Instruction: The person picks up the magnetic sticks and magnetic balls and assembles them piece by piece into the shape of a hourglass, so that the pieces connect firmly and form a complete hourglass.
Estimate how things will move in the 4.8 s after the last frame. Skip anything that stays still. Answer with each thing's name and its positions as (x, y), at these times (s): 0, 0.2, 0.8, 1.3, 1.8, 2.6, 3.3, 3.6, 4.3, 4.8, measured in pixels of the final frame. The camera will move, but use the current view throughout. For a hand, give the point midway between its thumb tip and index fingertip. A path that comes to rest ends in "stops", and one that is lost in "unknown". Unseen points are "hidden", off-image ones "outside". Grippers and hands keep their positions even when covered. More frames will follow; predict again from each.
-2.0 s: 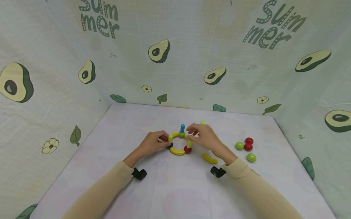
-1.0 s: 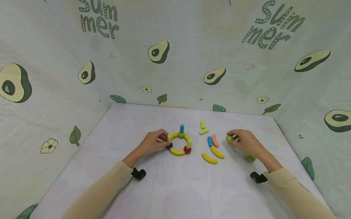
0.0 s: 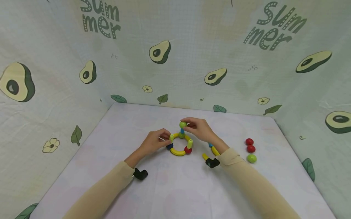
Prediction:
green magnetic ball: (183, 125) (182, 127) (179, 133) (179, 133) (182, 135) (184, 135) stops
short blue magnetic stick: (210, 145) hidden hidden hidden hidden (211, 142) (207, 141) (206, 138) (187, 127) (186, 127)
left hand: (172, 141) (172, 140) (175, 140) (177, 136) (181, 138) (182, 139) (182, 139) (183, 136) (183, 135) (186, 128)
right hand: (183, 126) (183, 129) (179, 135) (193, 144) (190, 144) (213, 138) (209, 142) (208, 139) (188, 130) (188, 130)

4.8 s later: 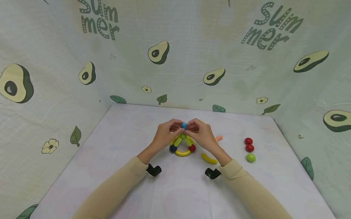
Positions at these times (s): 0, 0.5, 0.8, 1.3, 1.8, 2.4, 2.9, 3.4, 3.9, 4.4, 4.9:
short blue magnetic stick: (184, 127) (185, 127) (185, 127) (184, 127) (184, 129) (183, 129) (180, 128) (178, 129) stops
green magnetic ball: (251, 158) (251, 158) (253, 158) (213, 129) (185, 121) (183, 120) (175, 121) (172, 122) stops
short lime magnetic stick: (204, 131) (204, 131) (204, 131) (204, 131) (204, 131) (204, 131) (204, 131) (204, 132) (204, 134) (194, 125) (185, 128)
right hand: (187, 130) (229, 144) (252, 160) (215, 133) (188, 121) (186, 122) (199, 128) (205, 135) (205, 137) (195, 127) (185, 128)

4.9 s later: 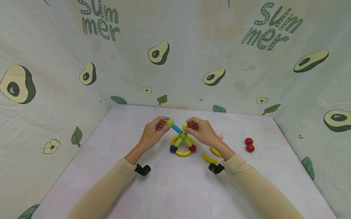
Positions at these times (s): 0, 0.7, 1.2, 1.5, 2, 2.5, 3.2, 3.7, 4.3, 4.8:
red magnetic ball: (250, 148) (250, 147) (239, 143) (210, 125) (186, 119) (185, 120) stops
curved pink magnetic stick: (220, 137) (220, 137) (220, 137) (220, 137) (220, 137) (220, 137) (218, 141) (215, 140) (189, 109) (183, 110)
right hand: (186, 129) (251, 148) (241, 145) (213, 127) (187, 120) (186, 122) (218, 139) (216, 142) (190, 109) (183, 111)

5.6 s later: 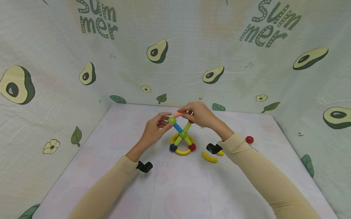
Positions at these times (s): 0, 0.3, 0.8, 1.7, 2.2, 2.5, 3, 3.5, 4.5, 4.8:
short lime magnetic stick: (187, 127) (187, 127) (186, 124) (183, 124) stops
red magnetic ball: (191, 120) (191, 121) (188, 115) (183, 113) (182, 114) (182, 113) (180, 114) stops
short lime magnetic stick: hidden hidden hidden hidden (202, 123) (201, 124) (191, 118) (184, 126) stops
red magnetic ball: (250, 140) (250, 140) (250, 140) (250, 140) (250, 140) (250, 140) (250, 140) (250, 140) (249, 139) (233, 129)
right hand: (180, 115) (181, 115) (187, 116) (189, 113) (201, 121) (203, 124) (192, 120) (185, 127) (252, 141) (236, 131)

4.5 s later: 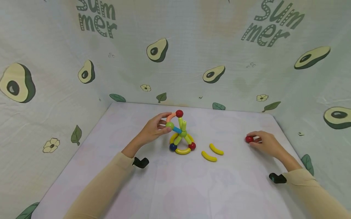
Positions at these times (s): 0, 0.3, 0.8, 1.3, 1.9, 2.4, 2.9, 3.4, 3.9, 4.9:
green magnetic ball: (170, 126) (170, 126) (170, 126) (170, 126) (169, 126) (170, 127) (170, 126) (169, 127) (171, 127) (178, 133)
curved pink magnetic stick: (171, 116) (170, 116) (170, 117) (170, 117) (170, 117) (170, 117) (170, 117) (170, 117) (171, 118) (171, 124)
red magnetic ball: (249, 139) (234, 129) (188, 118) (185, 118) (185, 118) (185, 118) (185, 118) (185, 119) (196, 121) (197, 116)
curved yellow magnetic stick: (216, 150) (216, 150) (216, 150) (216, 150) (213, 148) (214, 146) (209, 127) (186, 106) (190, 111) (185, 113)
right hand: (252, 141) (236, 131) (189, 120) (194, 124) (215, 150) (217, 147) (210, 128) (188, 104) (191, 109) (193, 115)

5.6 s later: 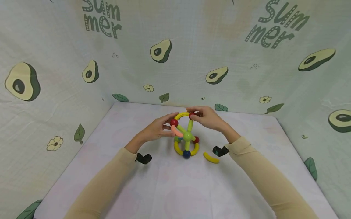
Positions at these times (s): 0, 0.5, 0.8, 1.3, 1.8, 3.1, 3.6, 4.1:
green magnetic ball: (188, 136) (187, 136) (187, 136) (187, 137) (188, 136) (193, 136) (196, 135) (202, 130)
curved pink magnetic stick: (176, 131) (176, 132) (176, 132) (176, 132) (176, 132) (181, 133) (183, 133) (190, 131)
curved yellow magnetic stick: (211, 159) (211, 159) (208, 157) (209, 153) (206, 126) (201, 126) (202, 124) (203, 119)
left hand: (179, 125) (178, 125) (178, 126) (178, 126) (179, 126) (183, 126) (185, 126) (186, 124)
right hand: (190, 114) (210, 149) (210, 160) (211, 155) (207, 125) (201, 121) (202, 123) (203, 119)

